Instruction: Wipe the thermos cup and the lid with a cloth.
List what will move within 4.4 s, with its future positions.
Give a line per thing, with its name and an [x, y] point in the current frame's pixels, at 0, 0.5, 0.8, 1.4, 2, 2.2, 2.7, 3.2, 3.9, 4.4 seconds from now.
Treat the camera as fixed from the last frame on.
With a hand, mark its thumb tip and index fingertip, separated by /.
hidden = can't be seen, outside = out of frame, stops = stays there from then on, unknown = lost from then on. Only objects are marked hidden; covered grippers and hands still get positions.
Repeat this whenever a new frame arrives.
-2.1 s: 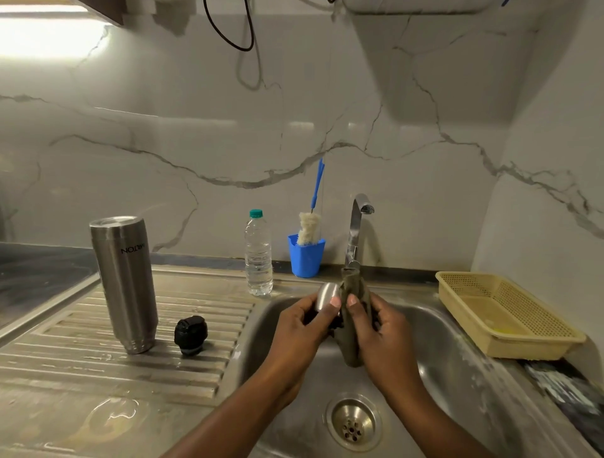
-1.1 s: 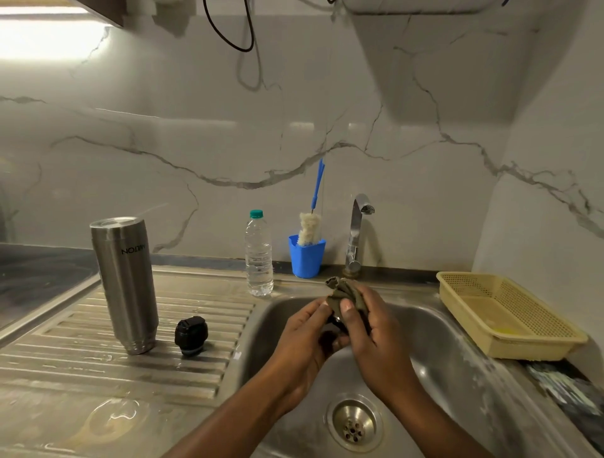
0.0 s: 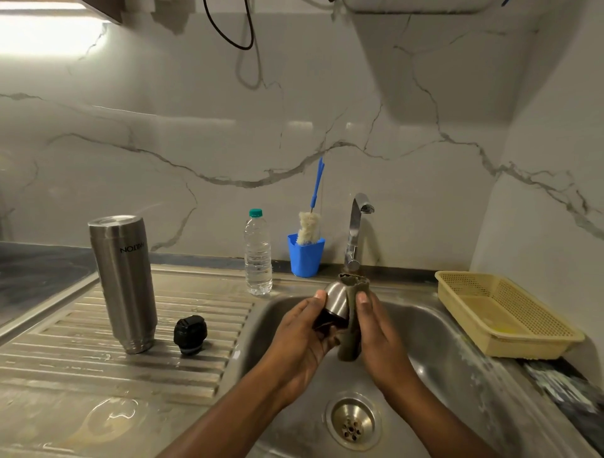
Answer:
steel thermos cup lid: [335, 303] [333, 302] [326, 310] [330, 307] [329, 315] [335, 313] [328, 306] [319, 303] [332, 302] [327, 302]
olive green cloth: [352, 316] [355, 309] [340, 301] [346, 301] [341, 300] [353, 319] [349, 326] [339, 335] [357, 328] [339, 328]
left hand: [323, 296]/[339, 298] [333, 297]/[338, 307] [320, 296]/[332, 297] [320, 296]/[345, 299] [324, 301]/[346, 304] [330, 301]/[344, 309] [316, 294]/[330, 299] [313, 294]/[328, 304] [326, 298]/[336, 302] [322, 297]/[328, 302]
right hand: [360, 297]/[342, 283] [355, 299]/[355, 282] [338, 308]/[341, 275] [346, 302]/[348, 274] [339, 304]/[340, 273] [355, 298]/[342, 294] [353, 298]/[339, 298] [331, 331]/[334, 301] [343, 320]/[329, 301] [331, 339]/[314, 303]

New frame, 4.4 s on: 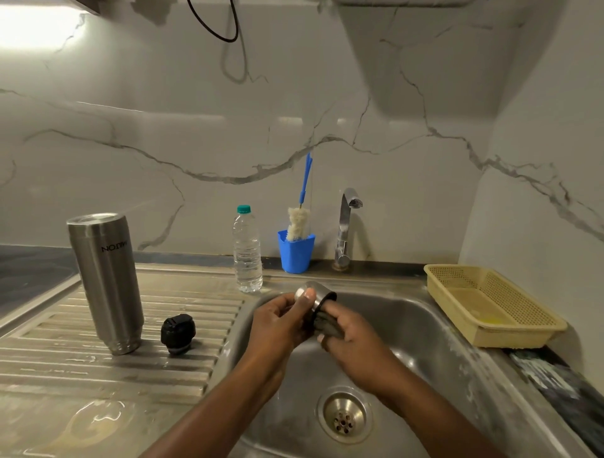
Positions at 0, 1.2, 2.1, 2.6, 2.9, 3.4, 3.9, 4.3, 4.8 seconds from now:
steel thermos cup lid: [316, 297] [314, 299] [313, 295] [308, 302] [310, 301] [294, 293] [309, 296] [312, 296] [306, 294]
olive green cloth: [327, 323] [323, 327] [337, 319] [327, 319] [322, 320] [353, 310] [453, 260] [458, 286] [478, 298]
left hand: [310, 292]/[317, 298] [318, 293]/[324, 294] [316, 294]/[321, 293] [310, 285]/[318, 300] [311, 289]/[316, 298] [300, 286]/[296, 283] [317, 291]/[299, 280] [321, 297]/[306, 280] [316, 295]/[297, 276]
right hand: [320, 334]/[302, 299] [329, 334]/[297, 307] [329, 314]/[317, 291] [336, 349]/[303, 322] [315, 330]/[303, 300] [359, 295]/[347, 291] [450, 261]/[448, 245] [462, 295]/[452, 288] [413, 263]/[408, 257]

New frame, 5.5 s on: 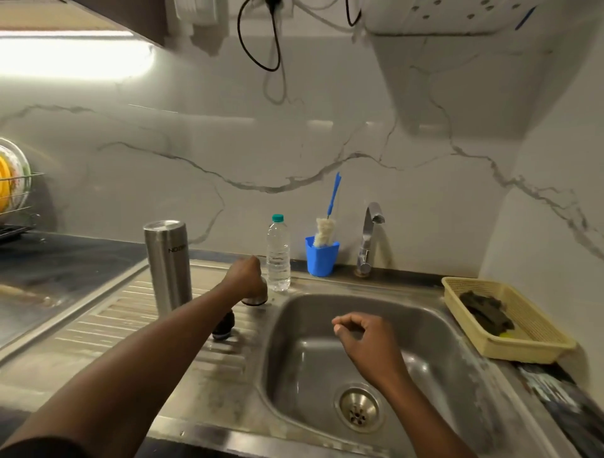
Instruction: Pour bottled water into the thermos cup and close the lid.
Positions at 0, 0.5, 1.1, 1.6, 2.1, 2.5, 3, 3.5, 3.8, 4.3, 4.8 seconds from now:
clear plastic water bottle: [278, 255] [278, 255] [281, 254] [279, 265] [216, 355] [209, 360] stops
teal bottle cap: [277, 218] [277, 218] [280, 219] [273, 213] [218, 285] [217, 286] [215, 288] [216, 283] [250, 273] [259, 407] [258, 417]
left hand: [263, 284]/[256, 278] [271, 291]/[251, 267] [291, 240]/[272, 226] [292, 243]/[272, 226] [238, 327]/[229, 292] [243, 326]/[231, 292] [236, 324]/[234, 304] [237, 327]/[234, 304] [235, 329]/[233, 298] stops
right hand: [337, 327]/[332, 326] [337, 329]/[333, 329] [337, 329]/[333, 329] [341, 323]/[337, 320] [233, 290]/[240, 274] [200, 283]/[230, 278] [221, 287]/[208, 280] [213, 288]/[214, 277] [249, 286]/[242, 269] [255, 424]/[264, 403] [222, 393]/[242, 332]

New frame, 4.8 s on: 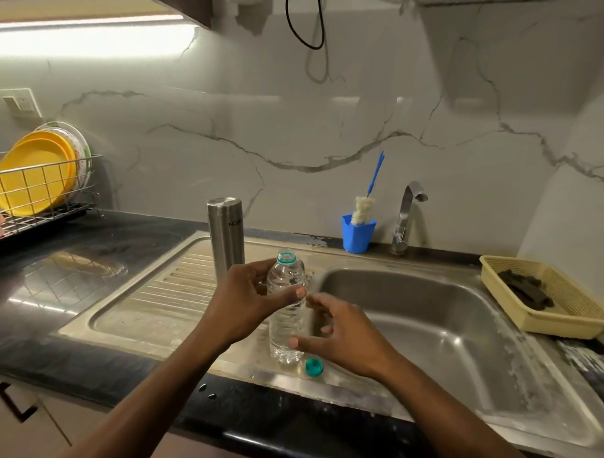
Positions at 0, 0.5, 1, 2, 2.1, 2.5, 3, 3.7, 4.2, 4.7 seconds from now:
clear plastic water bottle: [287, 309] [288, 302] [328, 285] [460, 225] [463, 219] [475, 195] [477, 180] [474, 175] [474, 174] [477, 168]
steel thermos body: [227, 246] [227, 246] [227, 249] [348, 263] [353, 266] [359, 277] [362, 284] stops
left hand: [303, 291]/[299, 263] [218, 258]/[244, 224] [199, 249]/[233, 244] [368, 285]/[351, 239] [375, 288]/[355, 241] [381, 294]/[361, 254] [388, 296]/[367, 258] stops
right hand: [289, 343]/[299, 296] [269, 301]/[284, 273] [309, 282]/[324, 257] [451, 246]/[442, 194] [461, 240]/[441, 189] [474, 213]/[433, 174] [473, 204]/[430, 172] [468, 201]/[426, 167] [470, 202]/[429, 168] [472, 194]/[430, 162]

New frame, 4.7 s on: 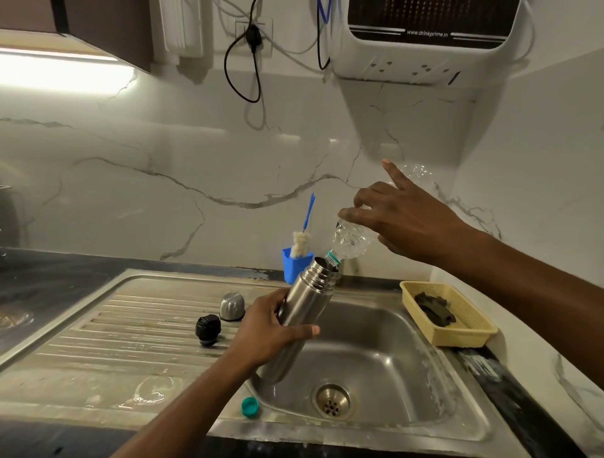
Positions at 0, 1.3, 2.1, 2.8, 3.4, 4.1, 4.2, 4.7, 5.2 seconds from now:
clear plastic water bottle: [380, 213] [381, 205] [377, 198] [362, 191] [311, 290] [278, 313] [276, 313] [263, 321] [232, 309]
steel thermos body: [297, 319] [301, 319] [300, 318] [296, 318] [211, 323] [155, 335] stops
left hand: [317, 327]/[301, 293] [321, 325]/[304, 293] [319, 324]/[304, 292] [316, 324]/[298, 291] [232, 330]/[217, 298] [177, 340]/[155, 310] [178, 340]/[155, 310] [229, 335]/[200, 303] [248, 299]/[226, 270]
right hand: [379, 234]/[345, 208] [381, 225]/[344, 201] [376, 212]/[340, 199] [364, 208]/[325, 193] [299, 308]/[297, 260] [259, 327]/[271, 282] [258, 325]/[269, 282] [243, 332]/[258, 286] [238, 378]/[258, 357]

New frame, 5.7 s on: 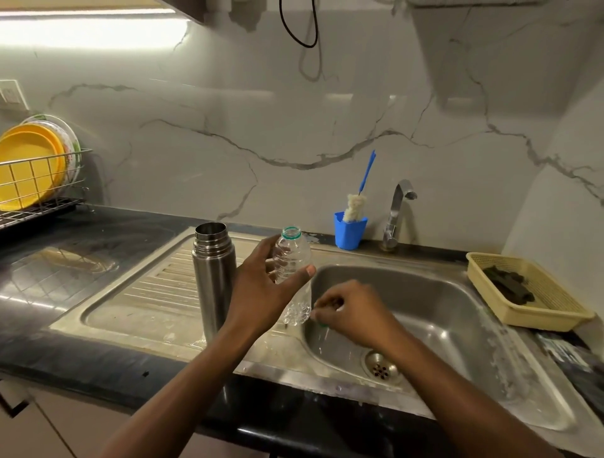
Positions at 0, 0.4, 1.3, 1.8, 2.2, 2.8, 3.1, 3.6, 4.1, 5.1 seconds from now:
clear plastic water bottle: [293, 278] [313, 288] [322, 287] [336, 287] [329, 279] [324, 216] [315, 219] [312, 226] stops
teal bottle cap: [317, 297] [330, 230] hidden hidden [337, 231] [330, 182] [318, 190] [316, 192] [316, 192] hidden
black thermos stopper: [262, 285] [262, 285] [262, 285] [262, 285] [262, 285] [262, 285] [262, 285] [262, 285] [262, 285] [216, 204]
left hand: [312, 266]/[290, 235] [333, 280]/[316, 244] [344, 287]/[326, 244] [359, 296]/[340, 246] [351, 273]/[329, 233] [320, 270]/[301, 248] [310, 281]/[300, 261] [311, 285]/[302, 263] [293, 306]/[284, 280] [236, 262]/[215, 240]
right hand: [312, 313]/[313, 310] [328, 235]/[333, 223] [320, 244]/[355, 251] [344, 247]/[368, 263] [364, 257]/[367, 265] [313, 237]/[328, 223] [306, 237]/[319, 227] [309, 244]/[330, 232] [258, 292]/[246, 262] [216, 218]/[200, 189]

